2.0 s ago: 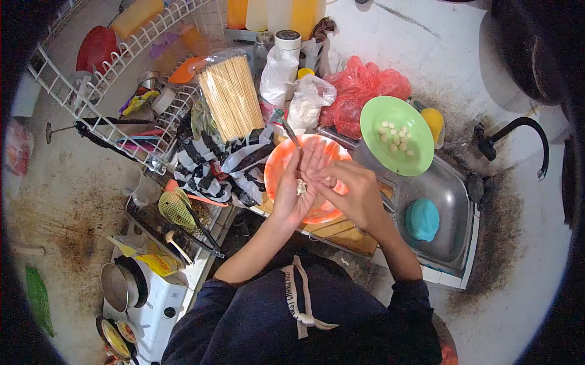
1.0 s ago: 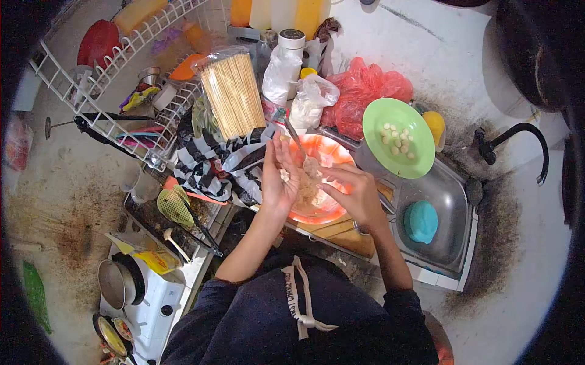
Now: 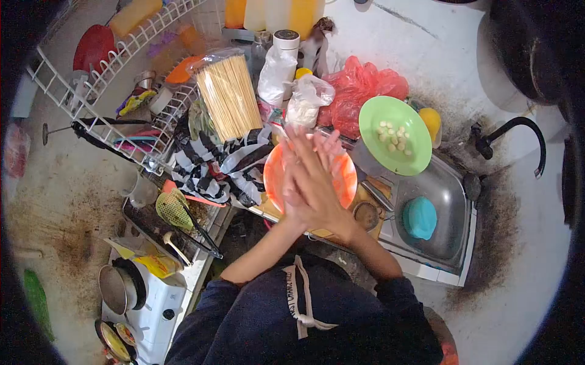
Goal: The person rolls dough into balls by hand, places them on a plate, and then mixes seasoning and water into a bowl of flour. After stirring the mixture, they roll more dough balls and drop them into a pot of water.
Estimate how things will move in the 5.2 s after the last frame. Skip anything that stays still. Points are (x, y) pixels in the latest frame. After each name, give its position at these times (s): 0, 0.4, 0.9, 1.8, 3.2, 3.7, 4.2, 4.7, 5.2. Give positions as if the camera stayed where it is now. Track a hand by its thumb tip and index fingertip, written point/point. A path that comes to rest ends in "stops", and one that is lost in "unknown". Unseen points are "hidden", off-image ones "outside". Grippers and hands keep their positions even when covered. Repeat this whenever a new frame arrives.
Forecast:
left hand: (287, 154)/(308, 136) (299, 167)/(322, 139) (293, 163)/(315, 142) (313, 179)/(329, 160) (319, 178)/(335, 151) (297, 159)/(327, 132) unknown
right hand: (279, 195)/(287, 137) (367, 164)/(352, 117) (293, 219)/(317, 169) (323, 182)/(340, 135) (339, 192)/(365, 131) (308, 214)/(333, 153) (314, 182)/(361, 137) (366, 201)/(374, 125) (297, 179)/(316, 138)

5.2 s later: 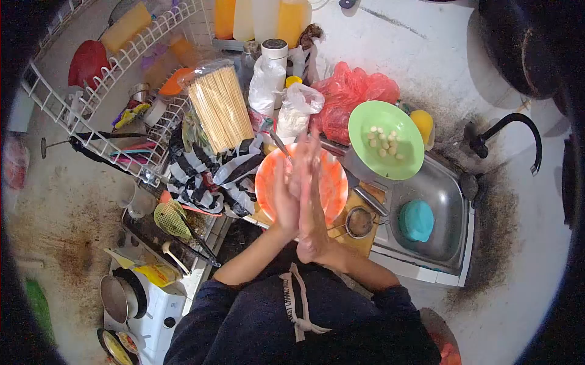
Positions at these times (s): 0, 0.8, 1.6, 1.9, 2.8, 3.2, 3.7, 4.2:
small dough ball: hidden (371, 178) (376, 170) (378, 168) hidden hidden hidden hidden
left hand: (279, 158)/(305, 137) (340, 115)/(377, 96) (371, 115)/(403, 115) (342, 109)/(364, 103) (317, 145)/(331, 130) (282, 190)/(282, 175) (300, 232)/(269, 170) (299, 233)/(265, 171)
right hand: (283, 190)/(301, 149) (377, 182)/(405, 122) (380, 165)/(395, 138) (378, 170)/(372, 147) (405, 125)/(405, 113) (350, 186)/(346, 175) (305, 211)/(314, 201) (307, 205)/(311, 201)

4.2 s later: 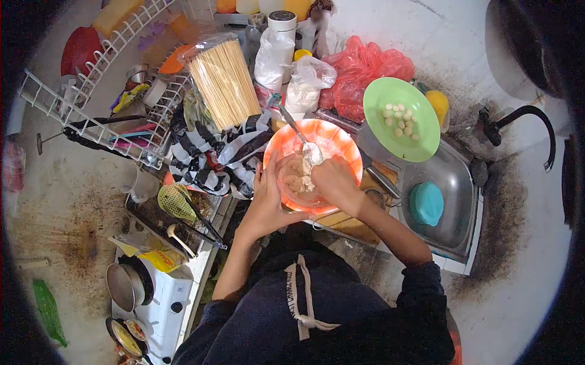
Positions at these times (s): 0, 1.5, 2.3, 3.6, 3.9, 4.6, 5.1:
small dough ball: hidden (302, 154) hidden hidden (345, 191) (336, 189) hidden
left hand: (311, 216)/(274, 150) (290, 123)/(305, 108) (294, 127)/(312, 111) (321, 155)/(341, 129) (308, 160)/(332, 122) (302, 150)/(329, 123) (321, 150)/(336, 122)
right hand: (319, 185)/(323, 181) (305, 153)/(322, 109) (308, 151)/(321, 106) (336, 167)/(358, 116) (378, 165)/(364, 115) (330, 167)/(343, 121) (328, 174)/(348, 116)

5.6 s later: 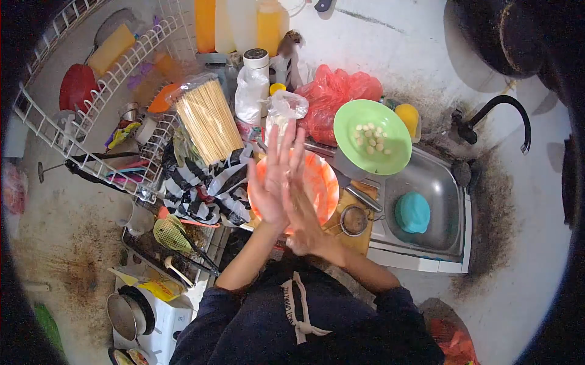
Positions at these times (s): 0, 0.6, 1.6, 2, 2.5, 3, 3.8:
left hand: (261, 160)/(290, 130) (277, 163)/(303, 135) (373, 111)/(390, 106) (383, 92)/(389, 91) (399, 120)/(403, 112) (293, 226)/(288, 204) (287, 206)/(282, 187)
right hand: (278, 222)/(290, 167) (297, 209)/(321, 140) (387, 137)/(390, 100) (397, 135)/(400, 106) (419, 131)/(415, 100) (306, 178)/(299, 169) (294, 203)/(293, 196)

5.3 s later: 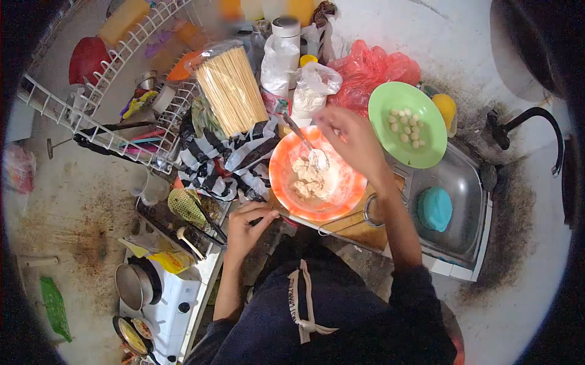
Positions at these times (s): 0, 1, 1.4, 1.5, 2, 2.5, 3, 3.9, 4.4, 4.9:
red and green seasoning sachet: (282, 107) (303, 88) (332, 147) (338, 143) (322, 158) (309, 157) (304, 145) (310, 165) (308, 149) (318, 151)
left hand: (275, 216)/(274, 213) (253, 171)/(248, 159) (325, 139)/(321, 131) (327, 137)/(322, 134) (308, 163)/(302, 158) (296, 166)/(291, 156) (290, 156)/(285, 146) (292, 178)/(287, 165) (296, 157)/(293, 145) (300, 163)/(299, 153)
right hand: (322, 127)/(321, 120) (329, 89)/(330, 80) (349, 146)/(347, 132) (345, 155)/(343, 143) (337, 165)/(333, 159) (327, 167)/(327, 163) (320, 154)/(320, 149) (322, 177)/(322, 169) (326, 157)/(328, 150) (334, 163)/(333, 158)

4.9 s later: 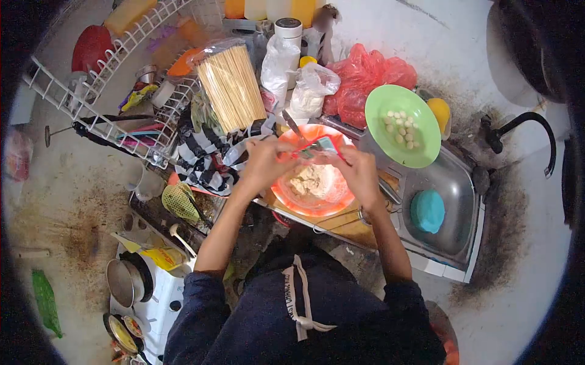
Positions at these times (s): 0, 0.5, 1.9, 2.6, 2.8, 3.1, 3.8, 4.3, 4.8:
red and green seasoning sachet: (316, 148) (314, 101) hidden hidden hidden hidden hidden hidden hidden
pink and white seasoning sachet: (268, 99) hidden (328, 144) (319, 144) (319, 143) (319, 147) (316, 87) (284, 100) hidden
left hand: (298, 160)/(297, 149) (306, 93)/(313, 88) (309, 158)/(321, 153) (298, 149)/(294, 112) (297, 148)/(292, 113) (297, 144)/(290, 109) (307, 76)/(307, 64) (279, 95)/(284, 91) (257, 120)/(242, 97)
right hand: (331, 160)/(330, 155) (366, 132)/(368, 114) (343, 138)/(334, 144) (333, 149)/(328, 139) (331, 151)/(328, 139) (329, 152)/(324, 141) (351, 135)/(336, 127) (361, 144)/(348, 137) (289, 131)/(289, 117)

